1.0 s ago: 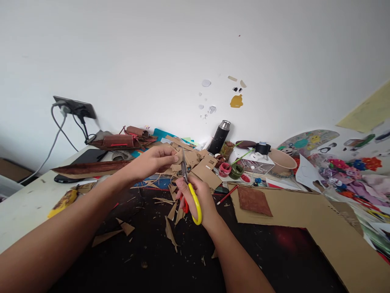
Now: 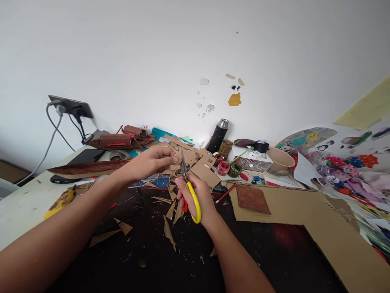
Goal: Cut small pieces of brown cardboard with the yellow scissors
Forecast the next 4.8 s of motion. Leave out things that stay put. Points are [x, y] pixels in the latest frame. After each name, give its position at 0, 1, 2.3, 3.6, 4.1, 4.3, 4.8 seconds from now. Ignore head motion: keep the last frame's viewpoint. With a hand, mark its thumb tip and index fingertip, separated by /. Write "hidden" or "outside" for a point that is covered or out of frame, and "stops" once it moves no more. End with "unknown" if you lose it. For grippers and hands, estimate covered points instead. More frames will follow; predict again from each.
right hand: [173, 180]/[174, 185] [173, 179]/[179, 188] [173, 187]/[173, 182] [172, 180]/[177, 187] stops

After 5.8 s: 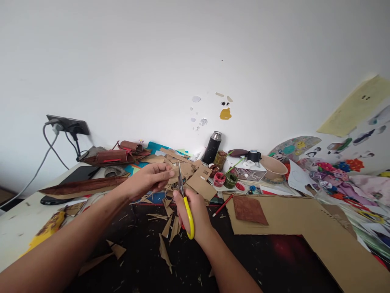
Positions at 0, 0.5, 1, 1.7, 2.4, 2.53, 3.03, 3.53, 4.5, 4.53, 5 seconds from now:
left hand: [178, 173]/[169, 179] [178, 173]/[169, 177] [181, 170]/[175, 180] [181, 170]/[174, 180] [184, 172]/[176, 181] [184, 172]/[177, 182] [184, 174]/[176, 182] [184, 174]/[178, 181] [180, 174]/[174, 182] [180, 174]/[174, 183] [177, 174]/[166, 182]
right hand: [171, 193]/[177, 203] [170, 193]/[177, 204] [172, 190]/[174, 198] [168, 195]/[169, 198] [170, 193]/[174, 200] [172, 191]/[174, 200] [170, 192]/[174, 200] [171, 192]/[172, 197] unknown

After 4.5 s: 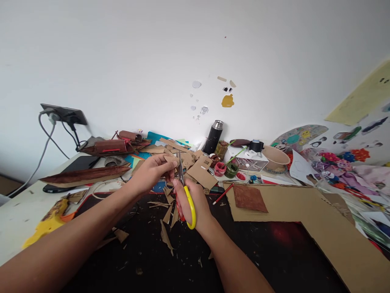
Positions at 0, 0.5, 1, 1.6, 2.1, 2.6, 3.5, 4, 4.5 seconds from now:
small brown cardboard piece: [176, 161] [169, 159] [176, 158] [175, 156] [173, 155] [173, 157] [175, 158] [172, 155] [170, 156]
left hand: [180, 163]/[173, 172] [176, 163]/[165, 171] [181, 158]/[173, 171] [180, 155]/[170, 168] [178, 155]/[166, 167] [179, 157]/[167, 169] [179, 159]/[170, 170] [177, 158]/[167, 168] [177, 159]/[166, 170]
right hand: [174, 179]/[178, 194] [171, 184]/[179, 195] [169, 181]/[172, 187] [166, 191]/[167, 182] [167, 187]/[167, 185] [170, 181]/[169, 185] [172, 179]/[169, 186] [169, 182]/[170, 187] [168, 182]/[169, 188]

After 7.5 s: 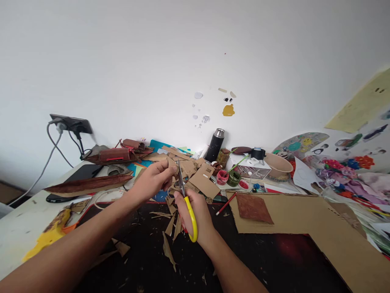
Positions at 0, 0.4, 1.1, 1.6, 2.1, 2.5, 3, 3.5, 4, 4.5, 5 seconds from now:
yellow and red handled scissors: hidden hidden [189, 193] [199, 188] [201, 187] [190, 191] [183, 198] [186, 196] stops
small brown cardboard piece: [174, 165] [173, 163] [172, 161] [185, 177] [189, 175] [172, 161] [170, 157] [176, 165] stops
left hand: [179, 168]/[170, 177] [178, 164]/[169, 174] [178, 161]/[169, 176] [188, 180]/[176, 192] [189, 179]/[179, 190] [177, 162]/[167, 170] [173, 159]/[164, 169] [180, 168]/[171, 175] stops

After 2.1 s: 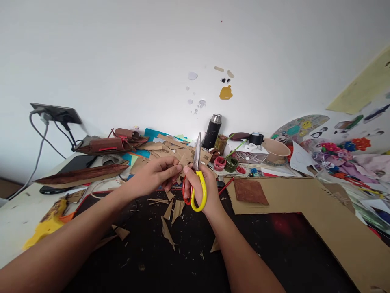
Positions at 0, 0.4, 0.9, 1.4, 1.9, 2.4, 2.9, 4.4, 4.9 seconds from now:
yellow and red handled scissors: [197, 173] [186, 178] [179, 185] [183, 183] stops
small brown cardboard piece: [184, 162] [166, 148] [163, 144] [171, 152] stops
left hand: [184, 166]/[175, 177] [171, 149]/[161, 158] [167, 145]/[158, 156] [175, 154]/[165, 162] stops
right hand: [183, 166]/[186, 172] [175, 170]/[174, 176] [166, 182]/[166, 184] [171, 177]/[169, 182] [167, 177]/[168, 182] [166, 178]/[168, 183] [166, 178]/[169, 184] [170, 177]/[176, 187] [170, 178]/[176, 188]

